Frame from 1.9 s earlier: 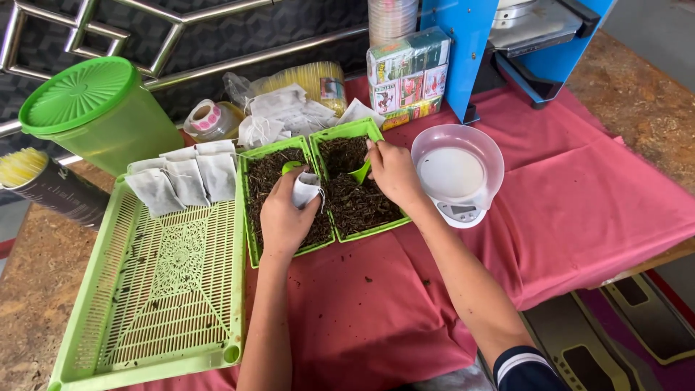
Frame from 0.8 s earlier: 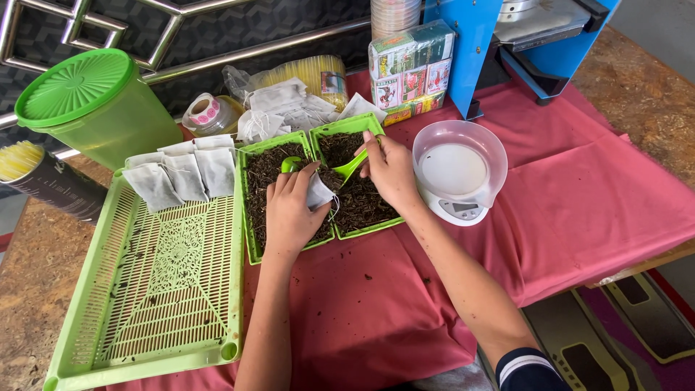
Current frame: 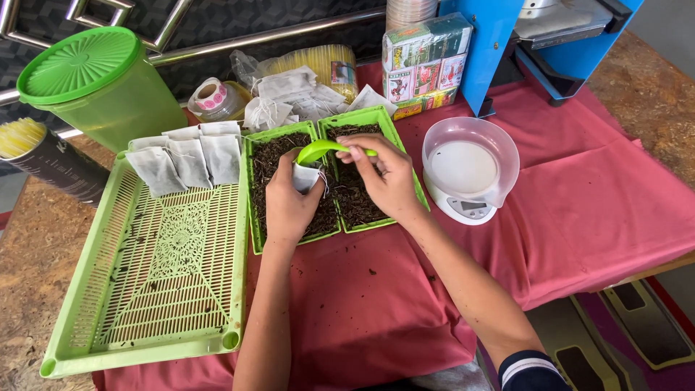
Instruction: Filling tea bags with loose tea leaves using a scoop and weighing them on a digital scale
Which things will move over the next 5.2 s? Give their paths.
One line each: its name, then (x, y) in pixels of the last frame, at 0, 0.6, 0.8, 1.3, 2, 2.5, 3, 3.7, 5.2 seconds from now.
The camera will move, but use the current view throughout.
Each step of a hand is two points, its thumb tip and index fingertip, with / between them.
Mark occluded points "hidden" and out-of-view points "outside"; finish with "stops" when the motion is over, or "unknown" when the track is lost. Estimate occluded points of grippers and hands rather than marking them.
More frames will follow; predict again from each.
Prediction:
white drawstring tea bag: (306, 179) (304, 174) (311, 178) (321, 182) (315, 181) (304, 178) (302, 177) (300, 182) (331, 164)
green plastic scoop: (330, 147) (362, 156) (367, 162) (368, 147) (341, 160) (324, 155) (347, 142) (388, 155) (388, 155)
left hand: (319, 177)/(301, 149) (316, 168)/(304, 147) (324, 175)/(310, 149) (335, 182)/(322, 151) (332, 182)/(314, 148) (324, 175)/(298, 144) (322, 172)/(298, 143) (295, 165)/(296, 146) (319, 166)/(319, 165)
right hand: (354, 150)/(342, 141) (364, 144)/(366, 144) (370, 140)/(371, 152) (408, 115)/(387, 135) (362, 141)/(347, 151) (353, 158)/(339, 150) (383, 138)/(364, 135) (366, 138)/(376, 116) (342, 154)/(333, 156)

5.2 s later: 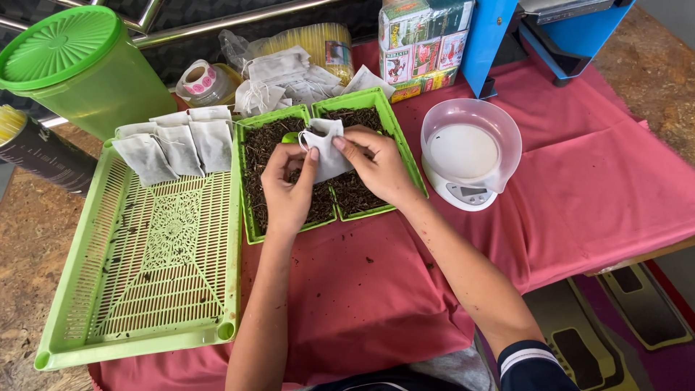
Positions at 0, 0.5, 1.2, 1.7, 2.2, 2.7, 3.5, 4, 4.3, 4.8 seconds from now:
white drawstring tea bag: (326, 150) (325, 149) (323, 158) (326, 154) (328, 152) (318, 152) (316, 139) (358, 103) (367, 121) (370, 126)
left hand: (313, 152)/(313, 151) (309, 151)/(311, 151) (295, 149)/(306, 135) (301, 151)/(302, 117) (303, 150)/(307, 130) (296, 152)/(289, 131) (293, 149)/(297, 149) (301, 148)/(304, 136) (296, 146)/(299, 135) (290, 147)/(299, 138)
right hand: (337, 139)/(328, 141) (341, 135)/(332, 143) (336, 140)/(328, 143) (341, 137)/(333, 140) (342, 136)/(336, 140) (330, 144)/(324, 140) (327, 160)/(325, 148) (356, 125)/(371, 107) (368, 129)/(384, 113) (367, 132)/(382, 117)

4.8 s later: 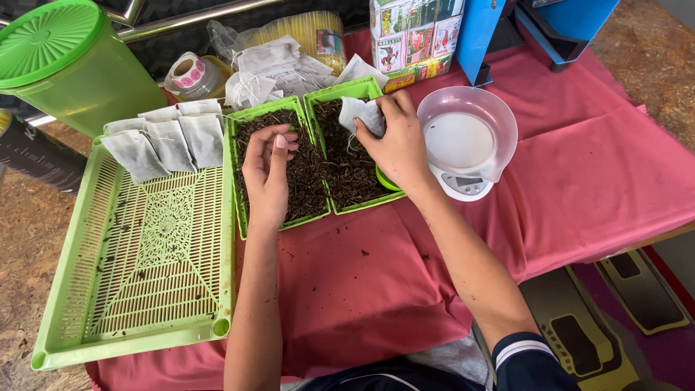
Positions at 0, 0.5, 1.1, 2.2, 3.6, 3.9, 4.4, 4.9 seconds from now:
white drawstring tea bag: (362, 116) (362, 114) (363, 111) (364, 116) (311, 134) (313, 136) (314, 144) (314, 149)
left hand: (279, 140)/(288, 130) (279, 140)/(287, 130) (280, 140)/(288, 130) (282, 139)/(290, 128) (294, 143)/(297, 141) (298, 141)/(300, 139) (288, 140)/(281, 122) (286, 149)/(299, 131)
right hand: (358, 122)/(374, 106) (361, 121)/(376, 106) (362, 116)/(380, 103) (359, 121)/(375, 105) (326, 138)/(326, 130) (328, 135)/(328, 134) (331, 133)/(326, 136) (329, 136)/(323, 139)

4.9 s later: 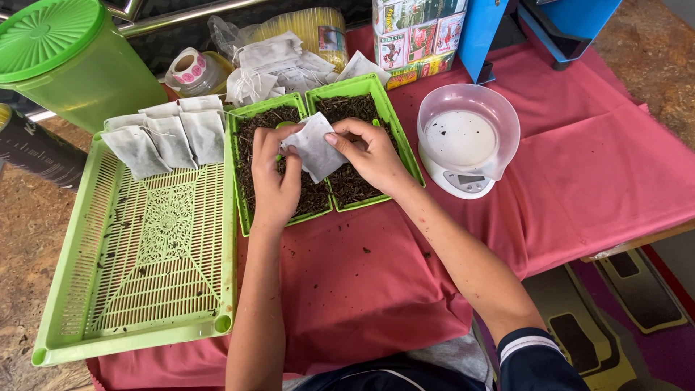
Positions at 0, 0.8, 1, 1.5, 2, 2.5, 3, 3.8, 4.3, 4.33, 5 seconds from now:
white drawstring tea bag: (316, 147) (320, 143) (319, 143) (323, 136) (326, 131) (339, 121) (318, 137) (320, 135) (313, 132) (313, 132) (295, 133)
left hand: (288, 146)/(302, 128) (302, 141)/(289, 126) (300, 141)/(286, 128) (283, 136)/(283, 130) (269, 135)/(267, 127) (289, 143)/(297, 131) (291, 137)/(296, 134) (305, 142)/(309, 141) (286, 137)/(289, 138) (286, 138)/(289, 136) (311, 150)/(297, 136)
right hand: (331, 134)/(325, 136) (335, 127)/(329, 127) (335, 126)/(330, 127) (341, 121)/(335, 121) (345, 120)/(342, 120) (358, 107)/(355, 110) (340, 122)/(337, 123) (338, 127)/(333, 130) (342, 123)/(337, 121) (342, 123)/(337, 121) (369, 145)/(385, 135)

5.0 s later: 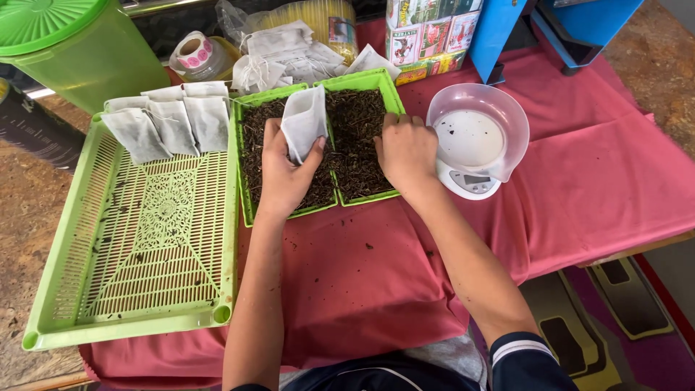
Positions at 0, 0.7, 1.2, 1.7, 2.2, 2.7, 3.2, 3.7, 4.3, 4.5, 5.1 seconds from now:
white drawstring tea bag: (304, 123) (310, 155) (306, 145) (310, 148) (307, 128) (334, 150) (312, 136) (301, 126) (327, 145) (338, 139) (326, 145)
green plastic scoop: hidden (380, 125) (363, 108) (364, 129) (379, 109) (376, 87) (351, 68) (367, 124) (382, 130) stops
left hand: (319, 141)/(305, 126) (323, 140)/(323, 132) (327, 150)/(299, 135) (313, 156)/(303, 135) (323, 142)/(297, 129) (314, 136)/(335, 161) (294, 128)/(322, 145) (295, 134)/(302, 117) (315, 140)/(332, 132) (313, 137)/(321, 125) (305, 133)/(312, 133)
right hand: (376, 139)/(392, 131) (382, 145)/(383, 114) (373, 109)/(372, 103) (376, 110)/(373, 119) (415, 87)/(397, 101) (420, 79)/(397, 84) (385, 98)/(368, 79) (379, 115)/(382, 102) (345, 132)/(340, 127) (353, 120)/(348, 117) (345, 133)/(344, 119)

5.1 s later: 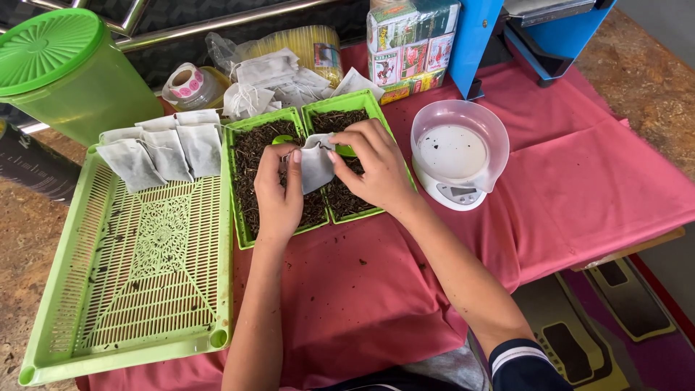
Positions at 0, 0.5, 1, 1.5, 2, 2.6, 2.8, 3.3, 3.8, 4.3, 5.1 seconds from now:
white drawstring tea bag: (315, 164) (320, 167) (324, 166) (328, 164) (323, 155) (293, 155) (292, 157) (293, 159) (302, 162) (362, 181) (458, 117)
left hand: (294, 154)/(301, 153) (302, 154)/(307, 155) (301, 155)/(308, 154) (310, 155)/(316, 156) (310, 159)/(309, 164) (278, 156)/(277, 151) (276, 155)/(274, 152) (277, 155)/(276, 151) (286, 156)/(285, 153) (350, 178)/(349, 174) (451, 100)/(440, 100)
right hand: (333, 152)/(330, 139) (338, 140)/(331, 136) (345, 146)/(343, 96) (334, 147)/(330, 155) (349, 128)/(352, 108) (489, 237)/(484, 209) (481, 227)/(478, 205) (473, 236)/(472, 211) (491, 221)/(488, 218) (479, 251)/(474, 240) (469, 105)/(466, 89)

